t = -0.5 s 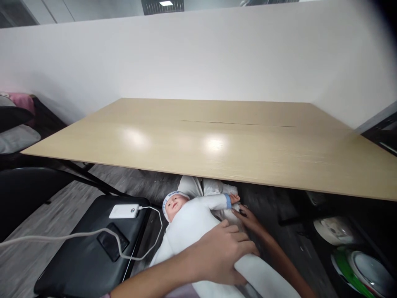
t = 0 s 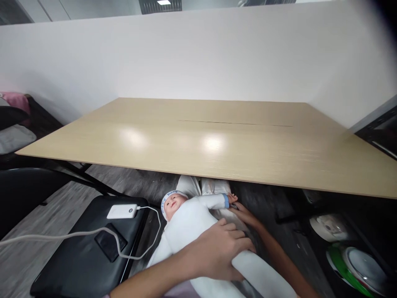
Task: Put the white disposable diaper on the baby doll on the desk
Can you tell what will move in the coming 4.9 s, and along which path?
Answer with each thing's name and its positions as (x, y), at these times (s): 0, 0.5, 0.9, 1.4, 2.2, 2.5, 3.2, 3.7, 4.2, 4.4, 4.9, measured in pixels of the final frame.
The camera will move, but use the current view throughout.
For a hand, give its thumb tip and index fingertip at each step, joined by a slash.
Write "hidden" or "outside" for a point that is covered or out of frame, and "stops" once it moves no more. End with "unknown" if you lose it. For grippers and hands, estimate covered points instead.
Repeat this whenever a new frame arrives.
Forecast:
baby doll in white outfit: (202, 236) (201, 236) (197, 236) (207, 249) (229, 186) (224, 165) (218, 126) (216, 116) stops
white disposable diaper: (225, 209) (218, 194) stops
left hand: (247, 283)/(254, 255) (248, 285)/(259, 264) (244, 282)/(260, 257) (166, 241)/(154, 217) (193, 169)/(188, 156) (189, 153)/(184, 149) (194, 122)/(189, 119) (191, 118)/(188, 112) (184, 120)/(184, 115) (190, 112)/(190, 109) (205, 201)/(203, 210)
right hand: (226, 206)/(225, 203) (239, 205)/(237, 195) (203, 205)/(199, 201) (223, 201)/(217, 187) (260, 173)/(261, 167) (252, 157)/(252, 155) (240, 126)/(239, 121) (236, 118)/(237, 113) (240, 125)/(246, 117) (245, 120)/(252, 113) (237, 203)/(238, 203)

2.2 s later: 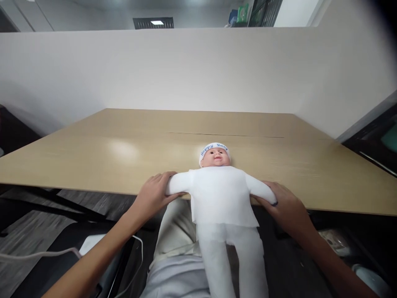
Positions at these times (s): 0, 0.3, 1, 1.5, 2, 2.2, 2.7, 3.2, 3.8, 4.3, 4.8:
baby doll in white outfit: (225, 214) (218, 184) (210, 138) (208, 128) stops
white disposable diaper: (213, 220) (213, 220) (213, 220) (213, 220) (213, 220) (213, 220) (213, 220) (227, 268) (221, 226) (221, 227) (217, 198)
left hand: (183, 191)/(177, 176) (179, 172)/(174, 166) (185, 134)/(180, 131) (182, 130)/(178, 124) (175, 133)/(174, 127) (178, 126)/(178, 123) (198, 228)/(196, 239) (221, 235)/(218, 238) (211, 222)/(208, 218) (214, 224)/(211, 218) (188, 170)/(193, 161)
right hand: (258, 193)/(258, 185) (248, 174)/(247, 171) (232, 138)/(231, 133) (228, 129)/(229, 125) (232, 136)/(238, 128) (238, 133)/(244, 126) (235, 227)/(236, 226) (233, 236)/(227, 229) (239, 221)/(236, 215) (218, 203)/(215, 188) (206, 189)/(203, 174)

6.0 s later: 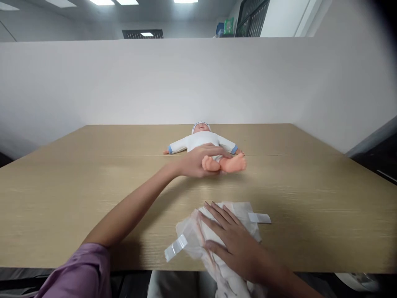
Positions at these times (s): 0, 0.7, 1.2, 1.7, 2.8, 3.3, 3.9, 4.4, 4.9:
baby doll in white outfit: (205, 145) (203, 134) (203, 136) (202, 151) stops
white disposable diaper: (222, 252) (205, 182) (203, 176) (203, 177) (205, 181) (204, 158) (203, 159) (206, 163) (206, 164)
left hand: (223, 172)/(232, 164) (214, 138)/(215, 126) (215, 142)/(217, 130) (196, 182)/(202, 166) (196, 194)/(197, 184) (197, 144)/(197, 146) (197, 141)/(196, 149) (215, 148)/(212, 146) (219, 158)/(215, 148)
right hand: (206, 244)/(198, 215) (189, 162)/(190, 154) (206, 163)/(204, 157) unknown

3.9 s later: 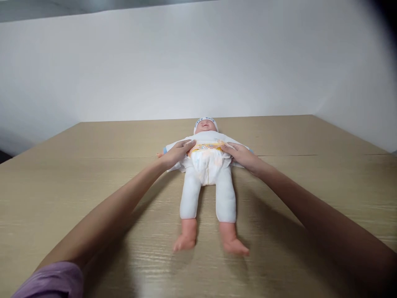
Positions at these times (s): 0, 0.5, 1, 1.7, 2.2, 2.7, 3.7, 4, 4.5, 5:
left hand: (199, 140)/(198, 150) (223, 150)/(219, 147) (229, 162)/(223, 149) (220, 155)/(218, 141) (176, 167)/(170, 167) (172, 158)/(169, 164) (173, 146)/(167, 155) (183, 145)/(177, 155) (194, 145)/(190, 146) (198, 175)/(198, 177)
right hand: (220, 145)/(217, 150) (240, 165)/(246, 165) (240, 154)/(245, 162) (226, 168)/(219, 151) (212, 158)/(211, 154) (192, 155)/(200, 155) (183, 160)/(188, 164) (190, 155)/(199, 155) (197, 146)/(202, 154) (207, 178)/(209, 176)

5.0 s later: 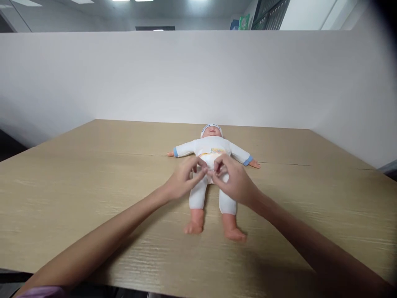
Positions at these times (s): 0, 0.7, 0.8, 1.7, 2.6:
left hand: (207, 171)/(206, 173) (210, 181)/(204, 184) (209, 181)/(206, 182) (209, 178)/(200, 173) (197, 169)/(196, 167)
right hand: (214, 174)/(215, 172) (218, 188)/(219, 186) (218, 188)/(218, 184) (219, 180)/(226, 174) (233, 174)/(232, 173)

